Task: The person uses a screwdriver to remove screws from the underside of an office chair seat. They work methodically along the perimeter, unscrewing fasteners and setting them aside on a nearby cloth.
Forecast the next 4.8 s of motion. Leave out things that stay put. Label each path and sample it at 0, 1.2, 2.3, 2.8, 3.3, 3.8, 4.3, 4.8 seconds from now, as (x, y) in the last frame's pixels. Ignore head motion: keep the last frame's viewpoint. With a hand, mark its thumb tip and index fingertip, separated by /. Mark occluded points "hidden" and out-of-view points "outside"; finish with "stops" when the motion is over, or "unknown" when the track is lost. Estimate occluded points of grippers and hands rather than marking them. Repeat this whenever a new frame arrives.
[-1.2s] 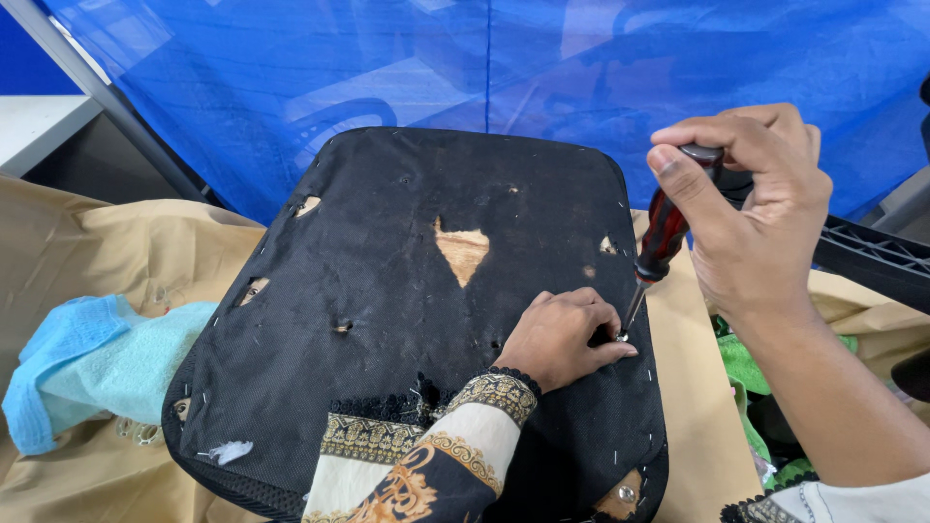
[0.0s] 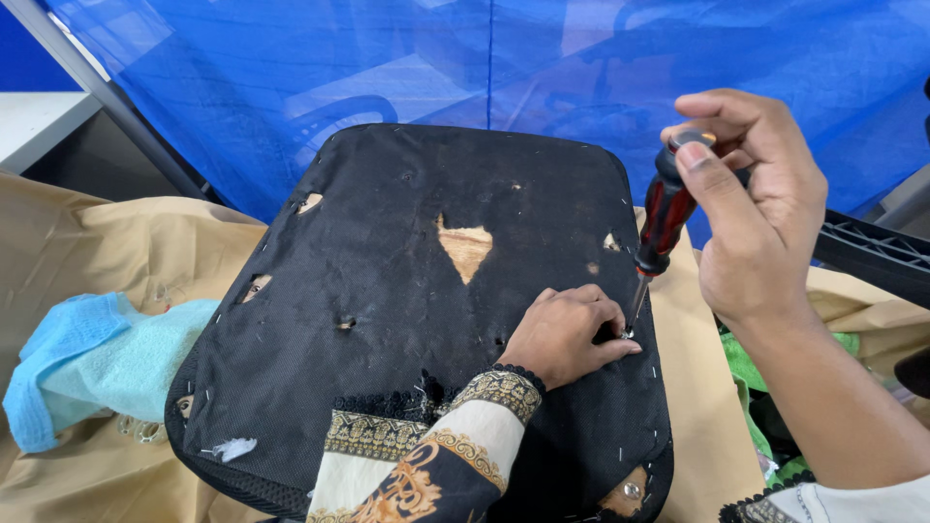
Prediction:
right hand: (687, 149)/(686, 116) (667, 152)/(688, 138) (670, 151)/(660, 131) (694, 160)/(665, 138) (642, 155)/(645, 139) (649, 158)/(643, 143) (689, 148)/(647, 137) (681, 140)/(668, 108)

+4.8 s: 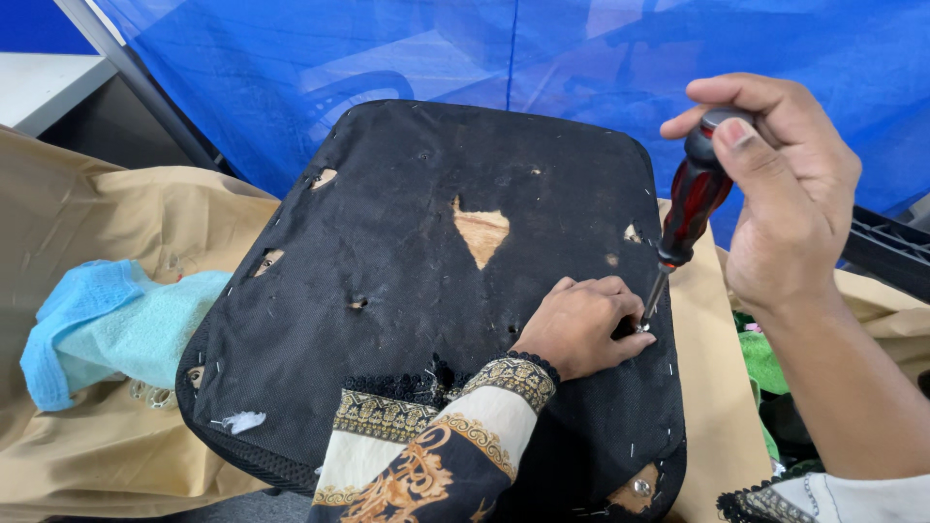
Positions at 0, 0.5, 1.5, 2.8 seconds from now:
red and black screwdriver: (686, 216) (675, 217) (660, 219) (682, 215)
right hand: (722, 128)/(709, 93) (680, 146)/(693, 94) (673, 144)/(645, 126) (718, 126)/(691, 105)

